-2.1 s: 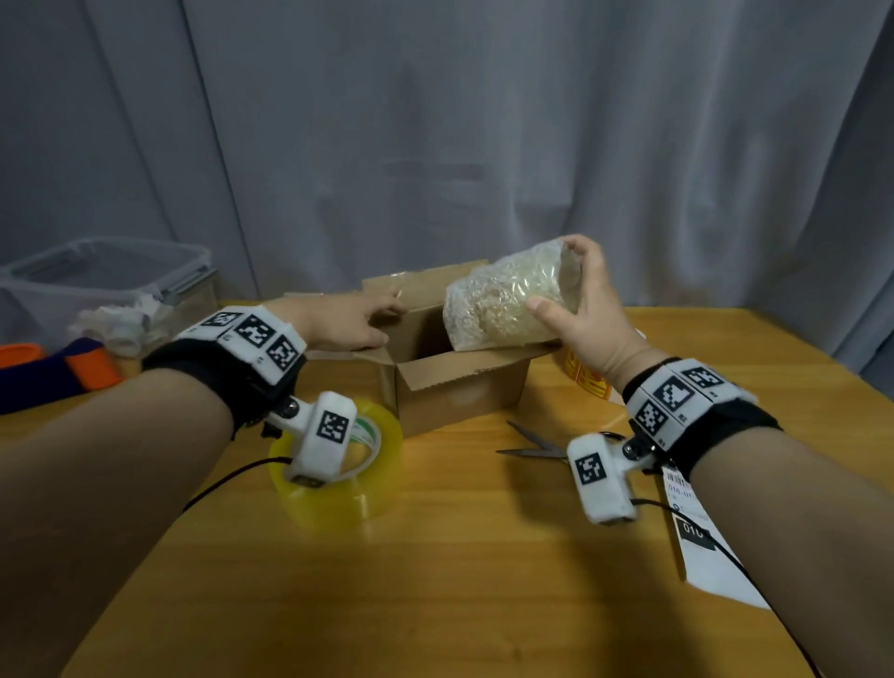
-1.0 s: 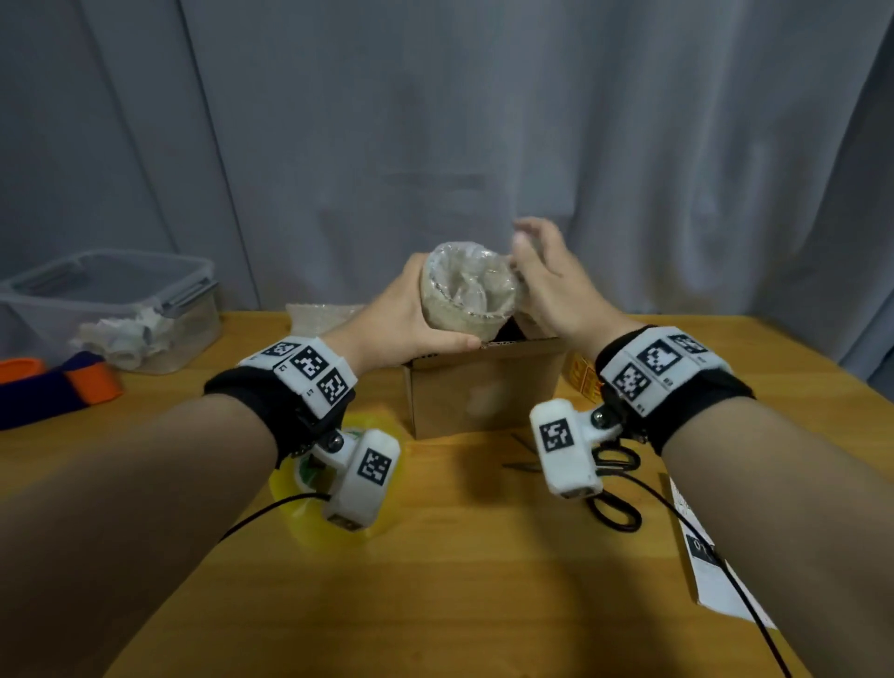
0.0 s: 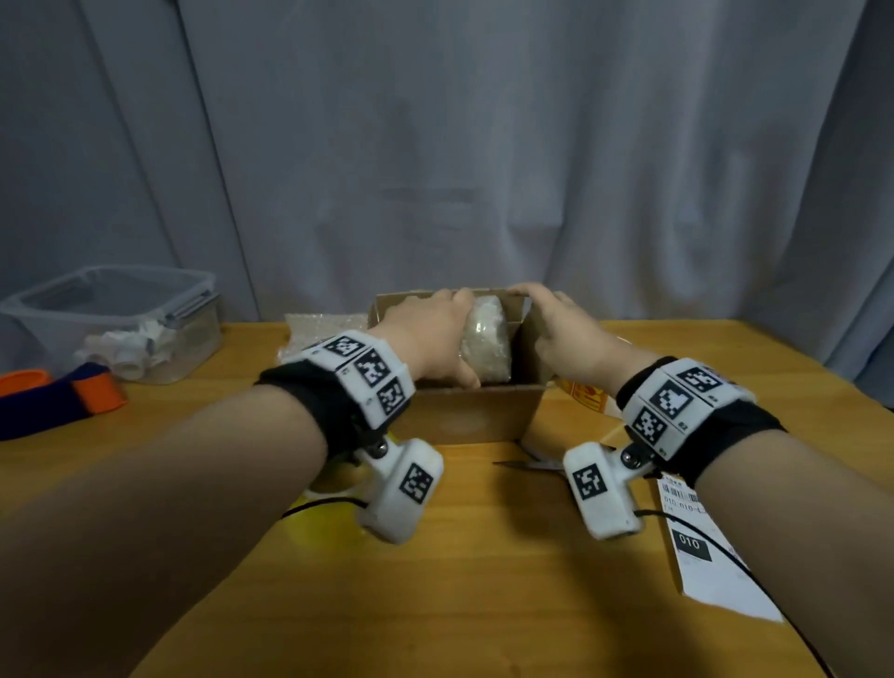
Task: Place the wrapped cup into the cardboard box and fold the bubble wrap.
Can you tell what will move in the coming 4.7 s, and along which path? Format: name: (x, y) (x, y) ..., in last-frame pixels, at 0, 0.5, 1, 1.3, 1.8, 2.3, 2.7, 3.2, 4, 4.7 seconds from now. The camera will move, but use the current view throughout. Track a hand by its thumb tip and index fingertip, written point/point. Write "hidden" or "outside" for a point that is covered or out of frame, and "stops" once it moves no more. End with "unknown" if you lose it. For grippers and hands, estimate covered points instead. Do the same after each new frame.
bubble-wrapped cup: (483, 338) (506, 373) (513, 368) (505, 331) stops
cardboard box: (464, 386) (472, 370) (469, 371) (470, 356) (463, 328) (460, 321) (486, 338) (479, 358) stops
bubble wrap sheet: (321, 333) (321, 333) (321, 333) (321, 333) (321, 333) (364, 325) (356, 228) (430, 231) (471, 234) (474, 238)
left hand: (478, 387)/(466, 311) (506, 385)/(500, 329) (510, 362)/(501, 345) (498, 331)/(474, 313) (388, 306)/(374, 295) (367, 342)/(367, 316) (350, 218)/(340, 239) (448, 264)/(411, 230) (462, 293)/(486, 271) (472, 232)/(449, 215)
right hand: (546, 334)/(507, 286) (554, 352)/(528, 306) (551, 337)/(535, 300) (557, 313)/(550, 282) (551, 275)/(539, 269) (443, 314)/(459, 314) (463, 310)/(474, 307) (451, 238)/(463, 217) (488, 232)/(493, 216) (510, 213)/(464, 243)

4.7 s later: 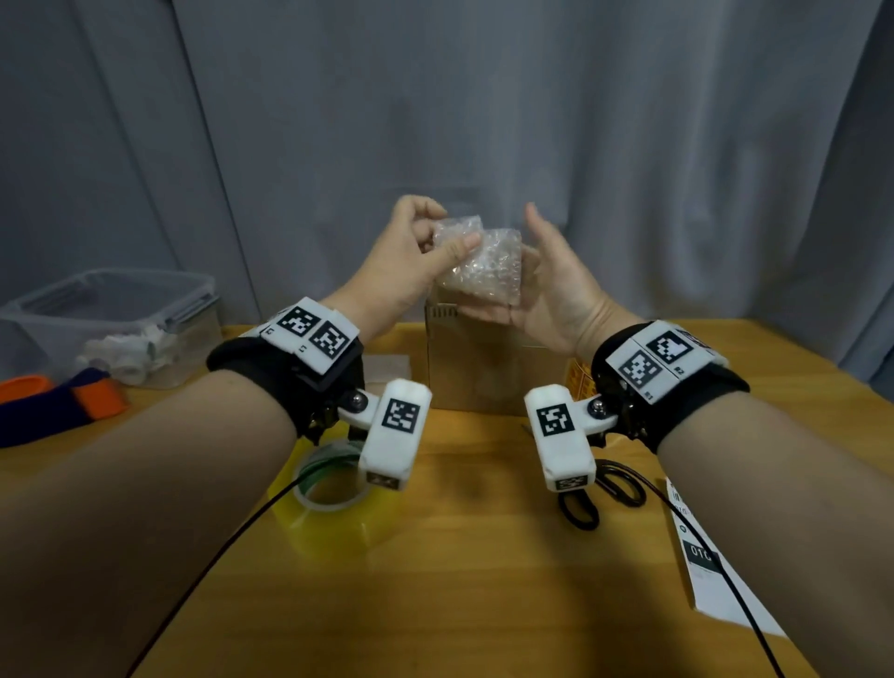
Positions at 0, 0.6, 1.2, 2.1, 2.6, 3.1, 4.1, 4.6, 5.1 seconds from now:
cardboard box: (492, 361) (497, 349) (502, 346) (498, 337) (470, 351) (472, 339) (477, 354) stops
bubble wrap sheet: (478, 261) (491, 246) (429, 310) hidden hidden hidden hidden hidden hidden
bubble wrap sheet: (387, 370) (387, 370) (387, 370) (387, 370) (387, 370) (369, 388) (408, 247) (489, 234) (454, 214)
left hand: (476, 235)/(451, 218) (470, 305)/(461, 299) (460, 365)/(415, 283) (416, 336)/(406, 290) (397, 330)/(388, 345) (401, 422)/(382, 376) (439, 218)/(426, 219) (479, 227)/(457, 216) (423, 204)/(413, 206)
right hand: (515, 216)/(467, 246) (483, 254)/(508, 218) (451, 323)/(457, 298) (421, 401)/(431, 346) (460, 336)/(439, 328) (450, 340)/(436, 328) (439, 270)/(443, 246) (530, 194)/(521, 219) (517, 216)/(542, 218)

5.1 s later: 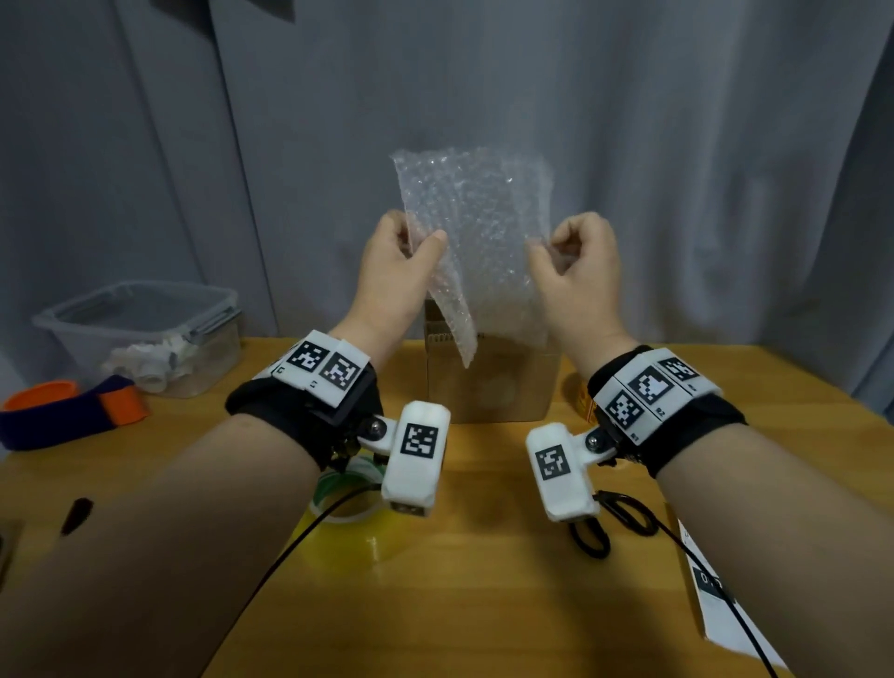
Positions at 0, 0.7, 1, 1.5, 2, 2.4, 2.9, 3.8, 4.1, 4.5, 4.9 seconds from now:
bubble wrap sheet: (478, 245) (500, 241) (511, 253) (532, 265) (481, 251) (495, 278) (494, 313) (505, 337) stops
left hand: (443, 230)/(433, 232) (491, 271)/(486, 249) (442, 254)/(453, 233) (478, 272)/(473, 280) (426, 275)/(422, 248) (398, 241)/(429, 266) (469, 327)/(463, 299) (502, 361)/(485, 345) (538, 361)/(511, 359) (527, 359)/(496, 362) (466, 381)/(457, 365)
right hand: (532, 243)/(556, 245) (498, 259)/(502, 222) (514, 272)/(509, 229) (544, 249)/(546, 237) (559, 271)/(568, 246) (595, 239)/(561, 268) (547, 305)/(518, 278) (515, 347)/(536, 329) (507, 355)/(512, 341) (526, 353)/(525, 355) (513, 391)/(526, 358)

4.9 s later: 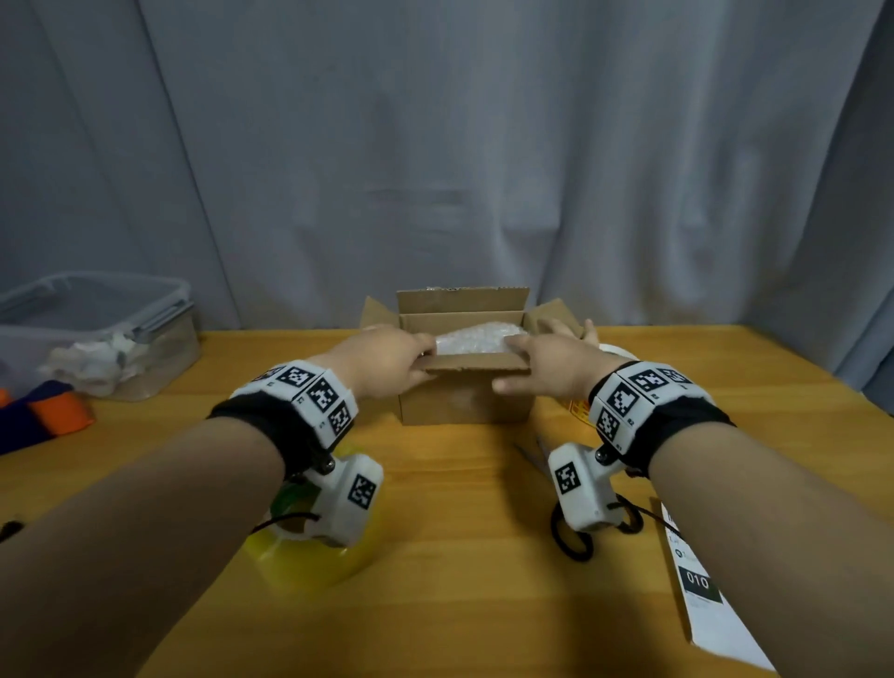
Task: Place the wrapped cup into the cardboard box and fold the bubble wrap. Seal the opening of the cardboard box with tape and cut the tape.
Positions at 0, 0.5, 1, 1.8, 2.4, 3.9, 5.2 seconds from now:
cardboard box: (467, 366) (429, 390) (427, 384) (425, 382) (425, 389) (420, 426) (398, 460)
yellowish packing tape roll: (310, 528) (310, 528) (310, 528) (310, 528) (310, 528) (345, 546) (439, 265)
left hand: (439, 377)/(430, 358) (406, 333)/(379, 377) (390, 337)/(395, 334) (395, 367)/(393, 304) (397, 355)/(394, 328) (391, 539)/(372, 447) (424, 199)/(401, 175)
right hand: (490, 386)/(505, 348) (455, 314)/(472, 334) (458, 372)/(470, 338) (449, 329)/(465, 350) (449, 342)/(444, 318) (444, 417)/(434, 355) (448, 287)/(446, 240)

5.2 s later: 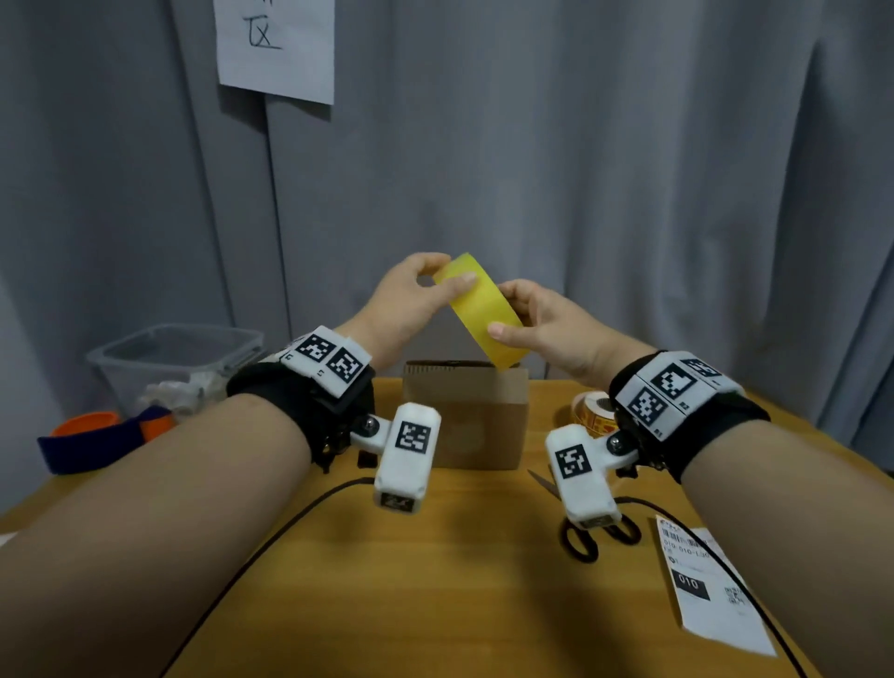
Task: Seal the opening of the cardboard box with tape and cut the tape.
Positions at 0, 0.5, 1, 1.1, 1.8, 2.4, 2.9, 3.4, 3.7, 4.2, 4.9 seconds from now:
yellowish packing tape roll: (482, 310) (473, 330) (500, 383) (502, 377) (514, 353) (512, 353) (497, 360) (513, 358) (523, 359) (532, 362) (516, 360)
left hand: (469, 272)/(451, 256) (429, 308)/(426, 312) (448, 297)/(446, 307) (443, 288)/(443, 299) (440, 358)/(429, 332) (458, 389)/(453, 374) (433, 316)/(453, 343) (463, 342)/(462, 345) (467, 339)/(474, 330) (483, 337)/(480, 334) (454, 337)/(450, 340)
right hand: (483, 329)/(481, 299) (477, 346)/(468, 318) (475, 302)/(478, 305) (474, 306)/(476, 302) (489, 287)/(492, 294) (470, 303)/(475, 309) (459, 330)/(458, 334) (470, 316)/(466, 332) (484, 316)/(473, 332) (481, 327)/(483, 332) (462, 328)/(472, 327)

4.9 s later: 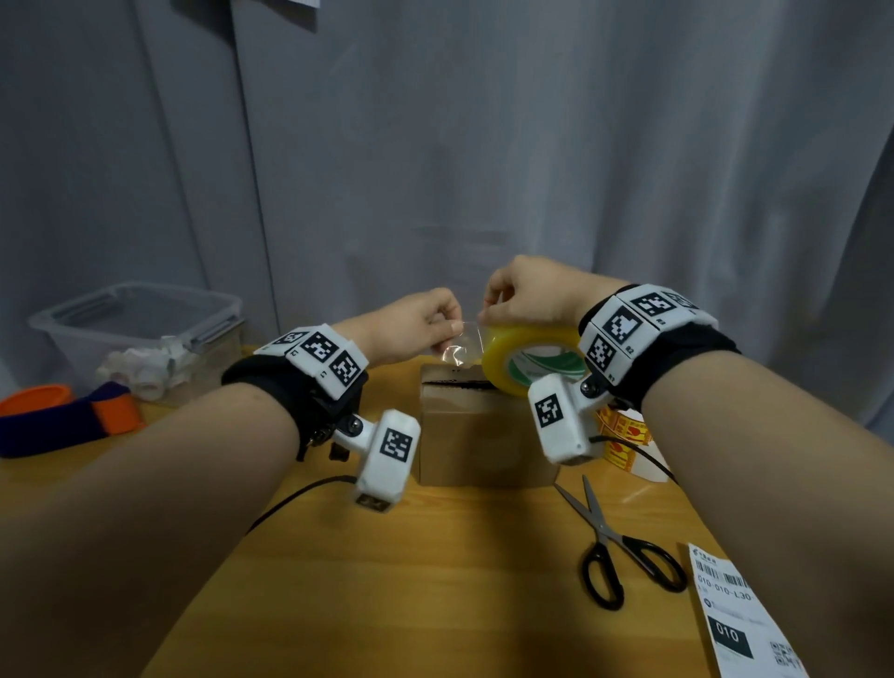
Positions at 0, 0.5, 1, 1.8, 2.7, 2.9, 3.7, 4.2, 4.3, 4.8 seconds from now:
cardboard box: (485, 428) (485, 428) (485, 428) (485, 428) (481, 434) (480, 435) (471, 428) (472, 433) stops
yellowish packing tape roll: (541, 359) (504, 347) (478, 346) (463, 344) (473, 339) (471, 338) (525, 341) (518, 344) stops
left hand: (463, 324)/(459, 327) (421, 351)/(418, 361) (412, 386)/(399, 396) (415, 395)/(399, 410) (467, 390)/(440, 382) (464, 422)/(463, 385) (439, 420)/(422, 361) (470, 435)/(428, 349) (483, 418)/(434, 350) (483, 430)/(444, 354)
right hand: (475, 314)/(487, 312) (449, 302)/(447, 300) (418, 309)/(435, 283) (406, 297)/(432, 285) (448, 286)/(477, 300) (442, 285)/(473, 296) (484, 302)/(510, 303) (471, 310)/(497, 300) (466, 310)/(492, 297) (463, 312)/(489, 295)

